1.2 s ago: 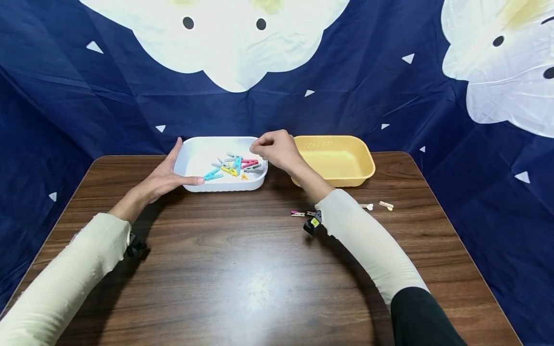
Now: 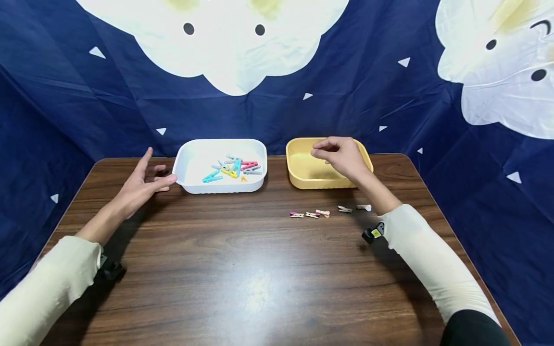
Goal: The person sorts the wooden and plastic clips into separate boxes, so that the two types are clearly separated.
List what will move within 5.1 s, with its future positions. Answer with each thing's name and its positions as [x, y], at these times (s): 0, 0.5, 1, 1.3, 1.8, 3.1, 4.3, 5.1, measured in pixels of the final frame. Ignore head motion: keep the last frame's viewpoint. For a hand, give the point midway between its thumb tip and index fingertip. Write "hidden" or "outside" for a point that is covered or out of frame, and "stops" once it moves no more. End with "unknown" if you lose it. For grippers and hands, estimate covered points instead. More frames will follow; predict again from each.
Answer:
left hand: [153, 161] [148, 176] [151, 191] [168, 205] [225, 225] [279, 207] [286, 219] [286, 213]
right hand: [306, 150] [335, 149] [351, 154] [357, 154] [355, 154] [346, 157] stops

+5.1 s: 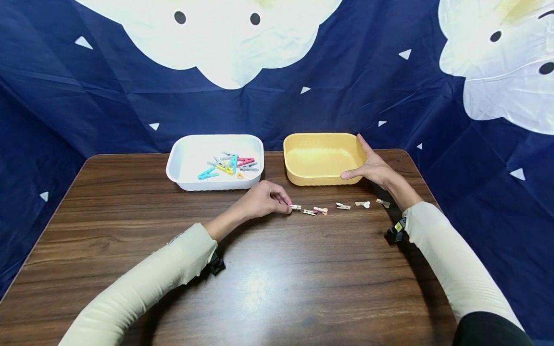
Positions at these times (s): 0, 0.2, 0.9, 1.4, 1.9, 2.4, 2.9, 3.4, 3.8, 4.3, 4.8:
wooden clip with pink decoration: [294, 207] [293, 204] [296, 197] [302, 187] [310, 177] [319, 169] [323, 159] [329, 150] [339, 142] hidden hidden
left hand: [283, 211] [282, 207] [285, 200] [290, 188] [298, 178] [309, 171] [314, 159] [320, 152] [329, 144] [328, 144] [334, 149]

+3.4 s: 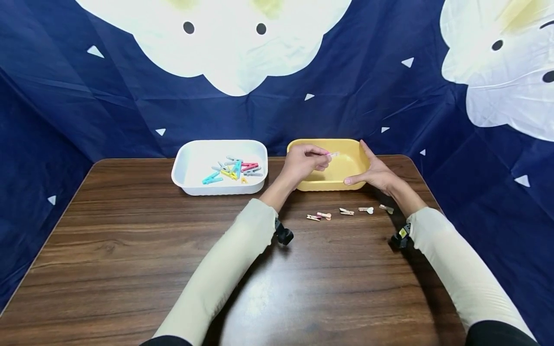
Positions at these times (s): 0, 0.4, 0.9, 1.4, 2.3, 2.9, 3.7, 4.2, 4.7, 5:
wooden clip with pink decoration: [332, 156] [342, 148] hidden hidden hidden hidden hidden hidden hidden hidden
left hand: [324, 157] [333, 149] [332, 149] [338, 155] [342, 172] [341, 189] [325, 207] [312, 212] [306, 217] [304, 219]

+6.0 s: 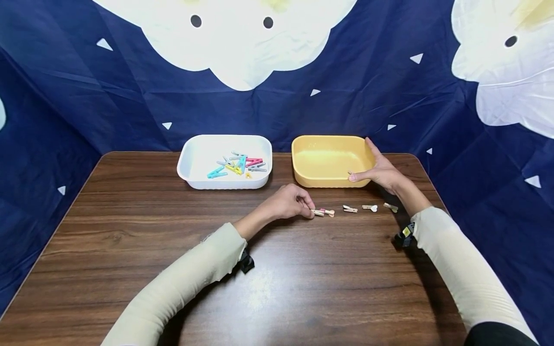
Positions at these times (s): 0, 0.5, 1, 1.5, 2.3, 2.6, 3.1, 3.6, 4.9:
wooden clip with pink heart: [319, 212] [321, 207] [328, 198] [335, 187] [337, 164] [339, 157] [338, 150] [334, 144] hidden
left hand: [306, 215] [309, 210] [316, 201] [323, 189] [325, 167] [327, 161] [326, 153] [324, 147] [338, 157]

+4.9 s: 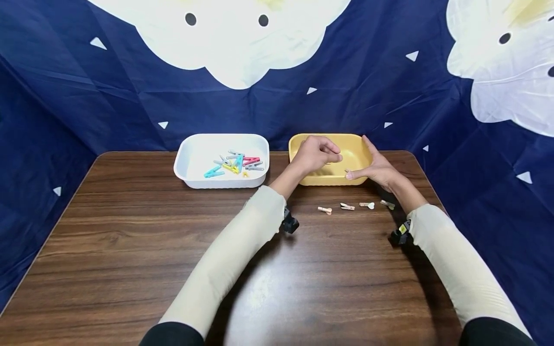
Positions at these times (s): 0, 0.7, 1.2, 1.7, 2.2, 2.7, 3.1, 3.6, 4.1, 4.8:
left hand: [334, 155] [343, 173] [352, 196] [341, 206] [328, 211] [318, 211] stops

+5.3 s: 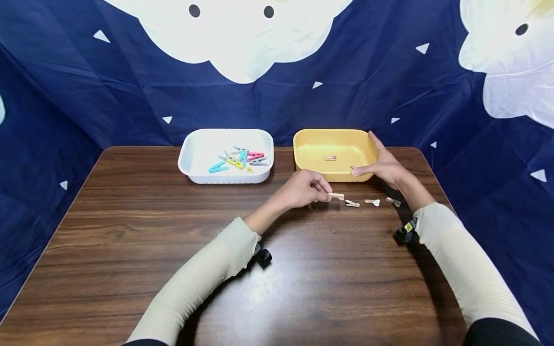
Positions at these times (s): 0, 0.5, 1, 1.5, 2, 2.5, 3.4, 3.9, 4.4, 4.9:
wooden clip with orange heart: [337, 196] [339, 180] [339, 165] [339, 157] [337, 150] [337, 166] stops
left hand: [324, 197] [326, 183] [328, 168] [328, 159] [327, 152] [328, 150] [342, 167] [348, 182] [347, 196] [345, 207]

